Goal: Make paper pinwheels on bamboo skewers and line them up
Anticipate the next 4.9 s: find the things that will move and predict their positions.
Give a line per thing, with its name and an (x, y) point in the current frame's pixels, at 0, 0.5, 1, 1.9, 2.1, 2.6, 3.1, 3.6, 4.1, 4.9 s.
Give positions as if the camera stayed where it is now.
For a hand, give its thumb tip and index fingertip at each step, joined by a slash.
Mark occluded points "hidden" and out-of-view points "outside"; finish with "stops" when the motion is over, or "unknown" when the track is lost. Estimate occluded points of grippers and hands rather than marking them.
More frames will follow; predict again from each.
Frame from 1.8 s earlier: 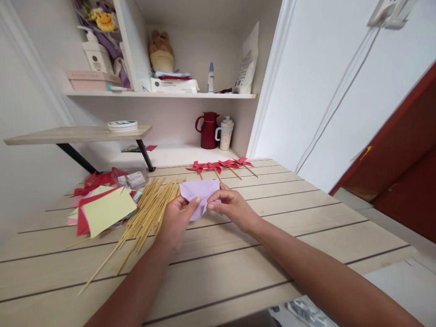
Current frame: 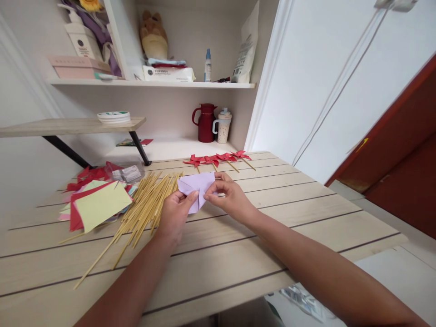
lavender folded paper pinwheel: (198, 189) (199, 190) (199, 190) (204, 193) (204, 193) (211, 180) (203, 188) (204, 188) (202, 190) (202, 192)
left hand: (202, 191)/(198, 189) (203, 192)/(200, 190) (203, 192)/(200, 190) (202, 198)/(202, 202) (203, 198)/(202, 203) (181, 183)/(181, 172) (205, 193)/(201, 185) (203, 191)/(204, 189) (202, 191)/(198, 195) (200, 192)/(194, 195)
right hand: (204, 196)/(208, 198) (207, 197)/(210, 199) (204, 197)/(208, 198) (207, 197)/(212, 197) (208, 198)/(207, 196) (213, 182)/(212, 182) (204, 193)/(202, 191) (205, 192)/(203, 189) (205, 195)/(203, 193) (203, 193)/(201, 196)

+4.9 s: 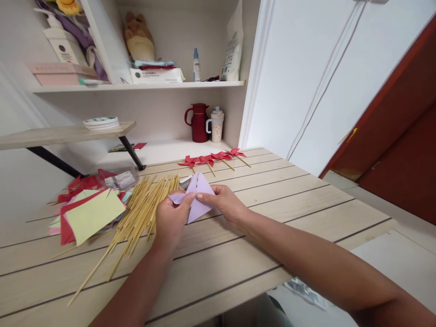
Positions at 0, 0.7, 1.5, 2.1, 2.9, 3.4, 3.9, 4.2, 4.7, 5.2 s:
lavender folded paper pinwheel: (196, 194) (198, 192) (188, 194) (187, 197) (191, 198) (194, 198) stops
left hand: (194, 194)/(189, 197) (200, 194)/(195, 191) (188, 193)/(184, 191) (188, 194)/(188, 191) (195, 196)/(194, 195) (198, 198)/(196, 196) (200, 199)/(199, 195) (199, 198)/(198, 197) stops
right hand: (196, 195)/(195, 198) (198, 192)/(198, 194) (209, 186)/(209, 179) (200, 208)/(193, 199) (197, 203)/(200, 202) (200, 202)/(204, 203) stops

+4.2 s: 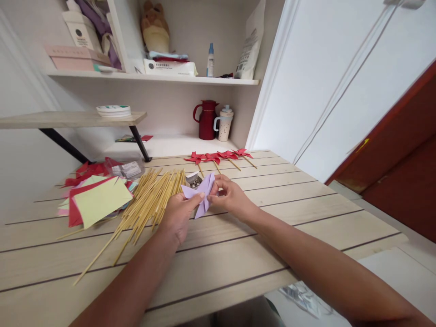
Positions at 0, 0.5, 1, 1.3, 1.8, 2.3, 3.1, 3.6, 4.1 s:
left hand: (207, 193)/(205, 192) (207, 194)/(204, 194) (206, 192)/(202, 193) (205, 191)/(201, 194) (203, 188)/(199, 188) (203, 191)/(200, 192) (206, 185)/(206, 182) (205, 190)/(201, 188) (198, 187)/(194, 186)
right hand: (209, 199)/(214, 199) (208, 199)/(216, 200) (209, 198)/(214, 200) (208, 200)/(214, 199) (213, 182)/(212, 170) (205, 198)/(203, 195) (208, 192)/(205, 189) (204, 193)/(201, 191) (221, 171)/(210, 176)

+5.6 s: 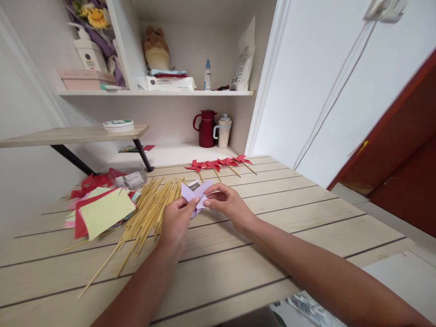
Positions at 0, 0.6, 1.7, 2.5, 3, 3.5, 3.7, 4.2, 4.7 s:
right hand: (204, 203)/(207, 195) (209, 193)/(210, 193) (207, 198)/(208, 196) (215, 186)/(215, 191) (209, 196)/(209, 194) (208, 197)/(210, 192) (211, 192)/(217, 193) (213, 187)/(209, 197) (213, 192)/(213, 195)

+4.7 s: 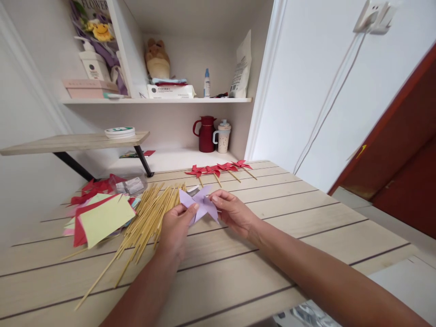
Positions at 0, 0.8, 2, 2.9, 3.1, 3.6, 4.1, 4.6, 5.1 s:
right hand: (213, 198)/(213, 201) (207, 205)/(211, 202) (208, 204)/(212, 191) (207, 202)/(212, 206) (209, 203)/(213, 195) (207, 205)/(209, 202) (208, 204)/(209, 203) (210, 204)/(205, 205) (212, 203)/(204, 205)

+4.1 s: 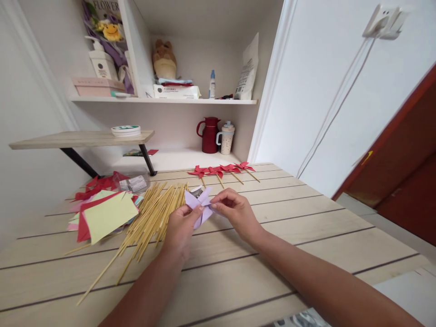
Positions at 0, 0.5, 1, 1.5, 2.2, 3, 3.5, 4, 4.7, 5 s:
lavender folded paper pinwheel: (202, 204) (202, 206) (203, 205) (202, 205) (203, 204) (207, 203) (204, 203) (212, 206) stops
right hand: (212, 205)/(213, 204) (214, 204)/(208, 205) (215, 204)/(208, 206) (216, 204)/(206, 206) (209, 207)/(207, 204) (214, 204)/(210, 204) (214, 203)/(210, 191) (219, 198)/(217, 206) (215, 210)/(224, 210) (213, 208)/(221, 209)

